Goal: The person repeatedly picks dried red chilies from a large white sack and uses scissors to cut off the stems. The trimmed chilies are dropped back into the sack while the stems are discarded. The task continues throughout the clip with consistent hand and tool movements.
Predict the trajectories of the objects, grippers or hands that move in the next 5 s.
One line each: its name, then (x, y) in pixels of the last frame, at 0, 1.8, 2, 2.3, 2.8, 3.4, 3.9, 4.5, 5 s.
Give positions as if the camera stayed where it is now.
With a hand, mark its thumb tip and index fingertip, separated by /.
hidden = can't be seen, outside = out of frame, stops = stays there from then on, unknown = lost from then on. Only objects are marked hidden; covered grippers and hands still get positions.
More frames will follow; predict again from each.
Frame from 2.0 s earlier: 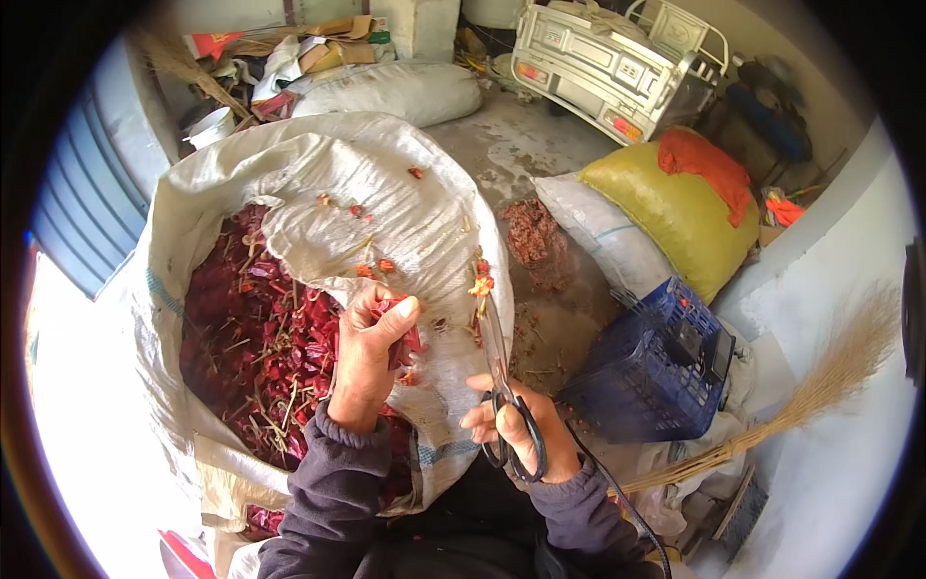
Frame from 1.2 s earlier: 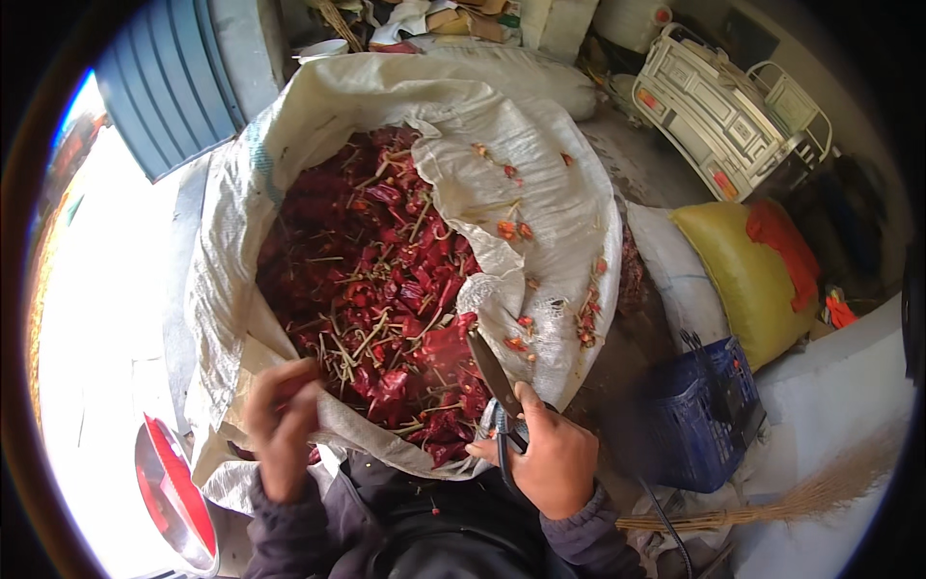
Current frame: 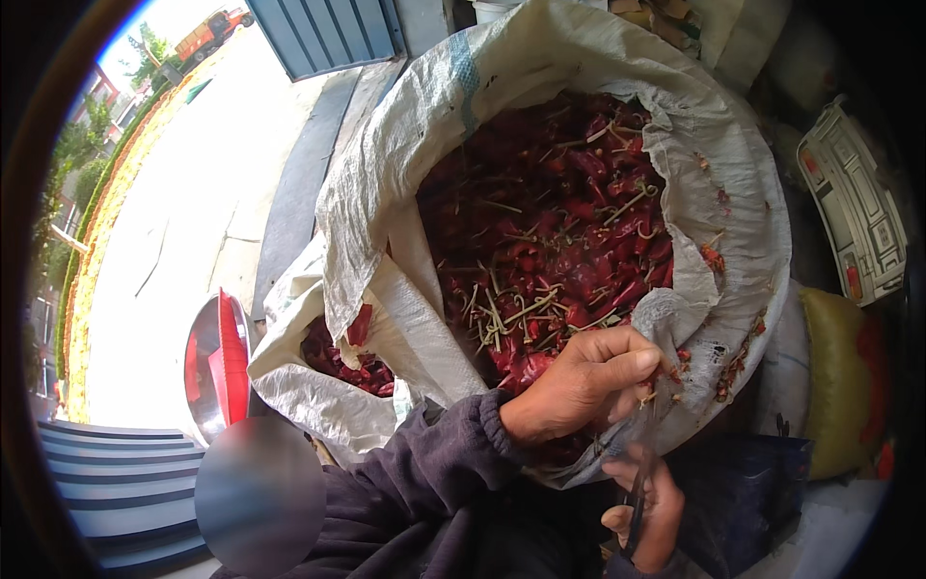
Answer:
black-handled scissors: (642, 460) (642, 493) (655, 480) (677, 455) (679, 444) (676, 436) (652, 433) (699, 427) (839, 351)
large white sack of chilies: (557, 239) (557, 239) (557, 239) (557, 239) (554, 261) (548, 271) (552, 261) (569, 252) (613, 200)
left hand: (643, 353)/(659, 364) outside/(777, 575) unknown
right hand: (598, 513)/(636, 446) (627, 476)/(639, 445) (645, 479)/(641, 443) (648, 478)/(655, 431) (650, 459)/(672, 423) (645, 456)/(670, 416) (599, 447)/(649, 413) (676, 418)/(710, 402) (821, 326)/(832, 313)

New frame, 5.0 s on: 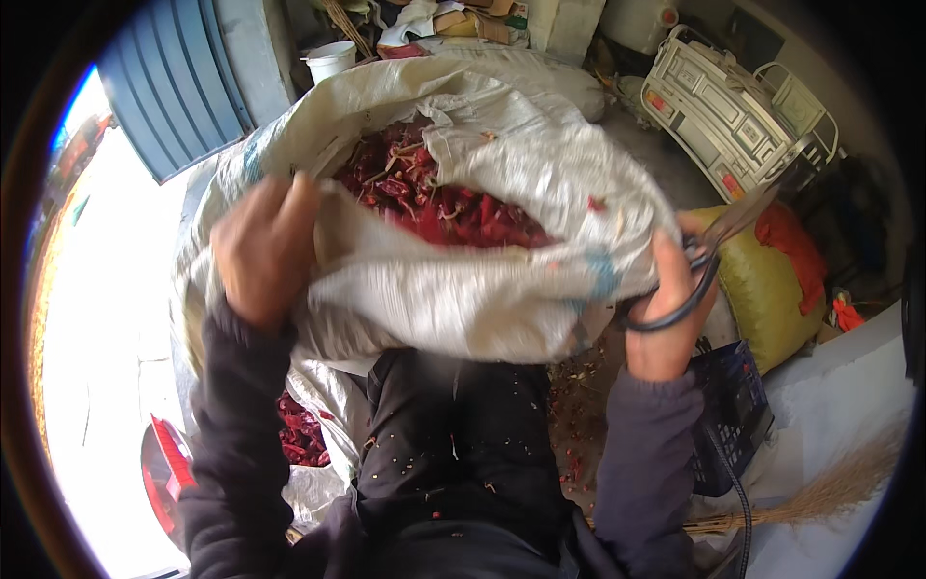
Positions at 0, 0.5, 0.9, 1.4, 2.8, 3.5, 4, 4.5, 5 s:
black-handled scissors: (700, 252) (639, 295) (594, 344) (499, 334) (474, 399) (675, 372) (499, 397) (496, 399) (658, 378)
large white sack of chilies: (434, 217) (430, 272) (422, 261) stops
handful of dried red chilies: hidden hidden hidden (361, 280) (420, 324) (423, 329) (425, 332) (441, 332) hidden
left hand: (302, 219)/(310, 207) (395, 461)/(404, 450) (373, 373)/(391, 339) (374, 290)/(370, 274) (422, 331)/(426, 321) (348, 293)/(331, 276) (422, 342)/(413, 330) (447, 353)/(442, 338) (335, 264)/(332, 232)
right hand: (665, 239)/(677, 222) (626, 318)/(647, 287) (546, 367)/(587, 320) (461, 368)/(498, 315) (515, 423)/(451, 405) (727, 376)/(669, 332) (465, 438)/(510, 389) (480, 429)/(474, 419) (680, 396)/(613, 349)

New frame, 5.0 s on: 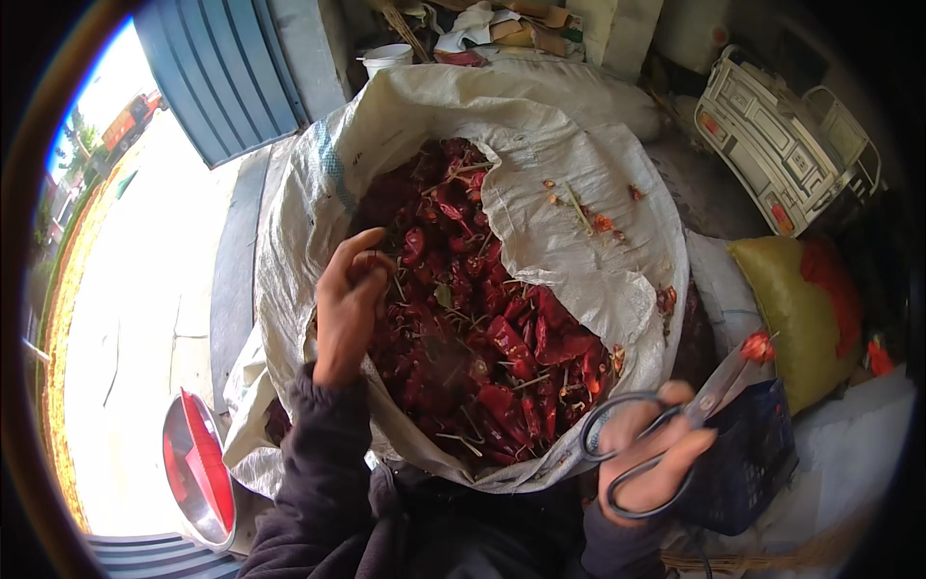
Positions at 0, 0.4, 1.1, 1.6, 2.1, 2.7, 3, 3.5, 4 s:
black-handled scissors: (692, 415) (710, 411) (507, 414) (502, 412) (499, 412) (716, 390) (731, 396) (673, 408) (510, 399)
handful of dried red chilies: hidden hidden (432, 358) (447, 367) (460, 381) (386, 319) (390, 305) (398, 283) (464, 388)
left hand: (388, 273)/(386, 240) (409, 256)/(393, 243) (425, 352)/(446, 313) (464, 362)/(466, 341) (458, 367)/(463, 362) (387, 302)/(377, 295) (421, 272)/(426, 255) (392, 266)/(395, 254) (449, 365)/(461, 361)
right hand: (710, 435)/(652, 382) (749, 442)/(701, 373) (473, 454)/(504, 404) (474, 426)/(515, 405) (483, 448)/(479, 441) (767, 402)/(719, 340) (752, 426)/(718, 356) (648, 480)/(632, 384) (468, 400)/(494, 379)

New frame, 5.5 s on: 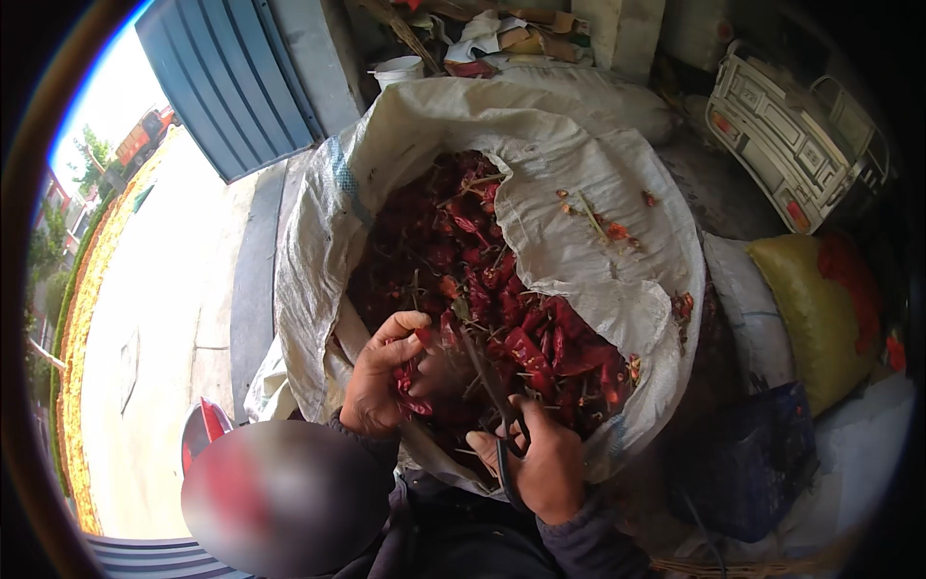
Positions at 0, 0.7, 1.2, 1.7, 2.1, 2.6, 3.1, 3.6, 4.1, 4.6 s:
black-handled scissors: (505, 414) (557, 409) (549, 397) (558, 398) (554, 414) (536, 425) (561, 407) (749, 409) (689, 429) (625, 444)
handful of dried red chilies: (418, 362) (495, 423) (492, 415) (465, 435) (471, 465) (452, 473) hidden hidden hidden hidden
left hand: (416, 339)/(425, 317) (500, 406)/(509, 403) (491, 403)/(492, 403) (470, 400)/(473, 397) (487, 433)/(497, 436) (455, 437)/(458, 435) (265, 413)/(269, 412) (408, 354)/(399, 327) (368, 326)/(371, 316) (373, 306)/(373, 290)
right hand: (469, 438)/(503, 407) (512, 430)/(523, 399) (507, 425)/(516, 394) (514, 427)/(521, 400) (503, 455)/(510, 417) (477, 448)/(492, 413) (497, 445)/(518, 405) (730, 407)/(724, 379) (645, 473)/(655, 397) (571, 500)/(591, 416)

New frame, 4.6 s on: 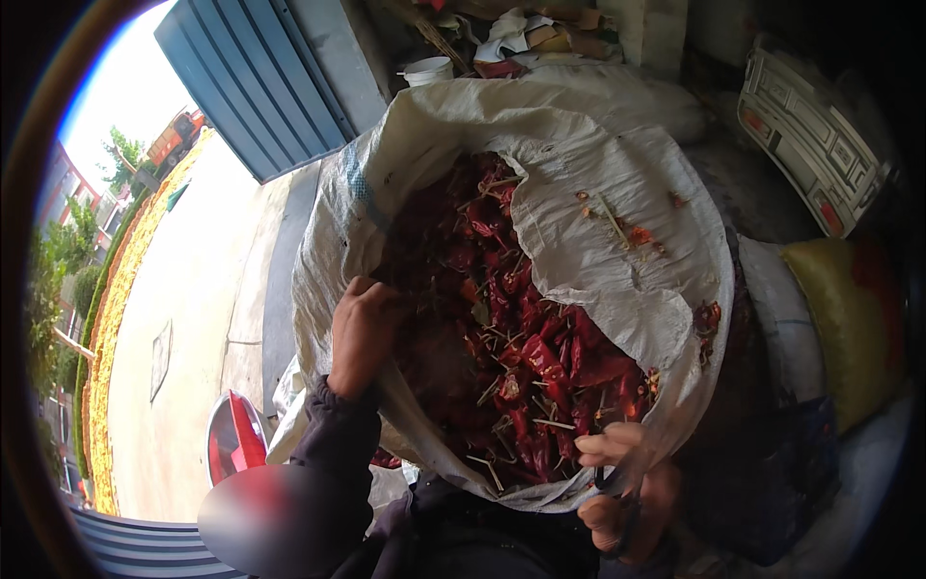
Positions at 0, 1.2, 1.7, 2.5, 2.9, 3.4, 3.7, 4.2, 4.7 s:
black-handled scissors: (637, 466) (545, 438) (627, 423) (610, 442) (574, 455) (548, 432) (557, 435) (572, 437) (567, 435)
handful of dried red chilies: hidden (492, 385) (446, 346) (422, 301) (412, 282) (392, 322) (393, 316) (395, 305) (398, 295)
left hand: (395, 309)/(396, 292) (488, 385)/(487, 376) (438, 338)/(451, 332) (418, 273)/(419, 260) (408, 272)/(415, 250) (380, 277)/(388, 278) (428, 276)/(429, 254) (455, 276)/(443, 268) (406, 280)/(414, 273)
right hand: (572, 521)/(606, 432) (514, 464)/(528, 446) (622, 497)/(589, 393) (570, 500)/(576, 424) (514, 510)/(561, 417) (503, 469)/(558, 408) (508, 468)/(559, 410) (524, 467)/(573, 411) (516, 469)/(559, 418)

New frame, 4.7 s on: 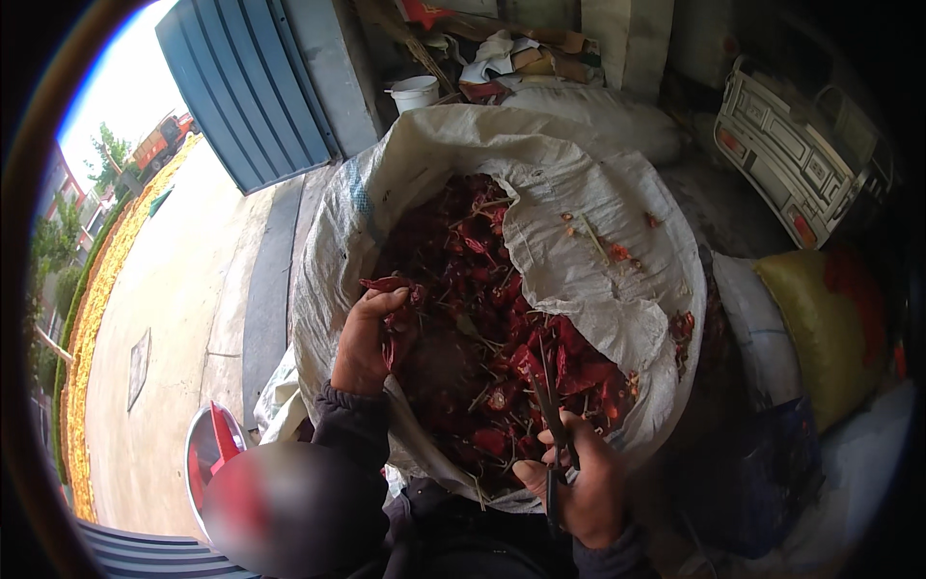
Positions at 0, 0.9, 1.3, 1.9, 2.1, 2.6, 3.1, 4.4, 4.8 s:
black-handled scissors: (557, 434) (551, 431) (543, 433) (554, 436) (557, 436) (519, 434) (529, 429) (712, 410) (711, 447)
handful of dried red chilies: (394, 307) (392, 299) (391, 295) (446, 256) (462, 245) (425, 350) (459, 403) hidden hidden
left hand: (402, 293)/(410, 286) (450, 273)/(447, 266) (392, 270)/(400, 263) (460, 253)/(465, 225) (454, 246)/(451, 241) (430, 327)/(436, 314) (479, 371)/(479, 356) (304, 418)/(274, 398) (413, 319)/(429, 299)
right hand: (511, 468)/(549, 420) (513, 460)/(551, 412) (501, 468)/(540, 415) (514, 467)/(557, 415) (517, 467)/(560, 415) (486, 467)/(530, 416) (507, 445)/(544, 422) (715, 473)/(684, 368) (684, 500)/(690, 394)

